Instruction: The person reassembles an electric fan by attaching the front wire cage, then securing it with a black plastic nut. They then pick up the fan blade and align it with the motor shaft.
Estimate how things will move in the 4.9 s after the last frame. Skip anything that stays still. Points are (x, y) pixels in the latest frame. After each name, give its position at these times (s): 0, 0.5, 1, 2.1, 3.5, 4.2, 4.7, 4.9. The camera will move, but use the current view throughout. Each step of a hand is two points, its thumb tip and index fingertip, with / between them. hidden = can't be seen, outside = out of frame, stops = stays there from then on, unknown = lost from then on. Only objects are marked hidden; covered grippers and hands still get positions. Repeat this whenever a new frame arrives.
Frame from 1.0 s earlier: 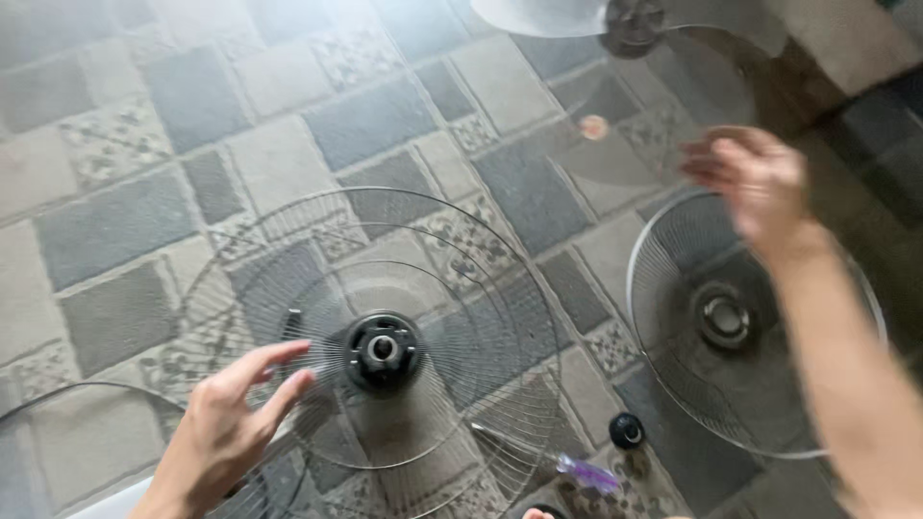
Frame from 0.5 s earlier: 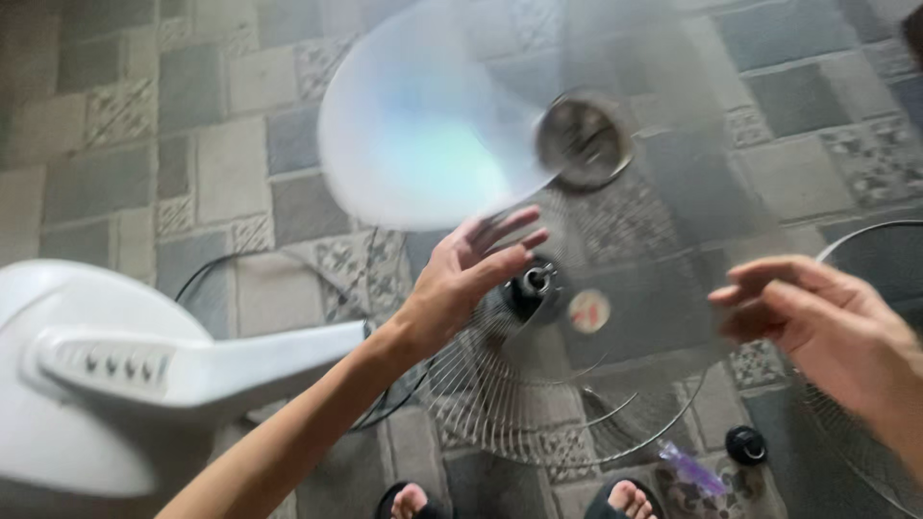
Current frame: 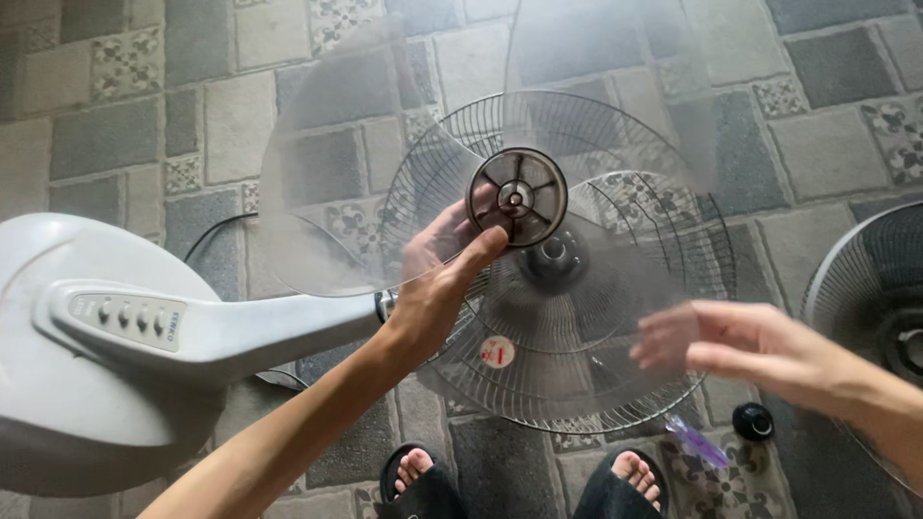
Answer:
translucent plastic fan blade: (516, 198) (537, 222) (560, 229) (549, 244) (543, 266) (551, 304) (563, 318) (559, 323)
left hand: (499, 236)/(490, 191) (518, 255)/(521, 208) (518, 235)/(543, 238) (532, 254)/(534, 233) (526, 275)/(524, 256) (538, 278)/(533, 270) stops
right hand: (689, 345)/(641, 319) (631, 300)/(589, 279) (671, 275)/(635, 264) (674, 295)/(650, 281) (715, 237)/(701, 220) (725, 282)/(714, 267) (731, 289)/(720, 270) (730, 292)/(719, 274)

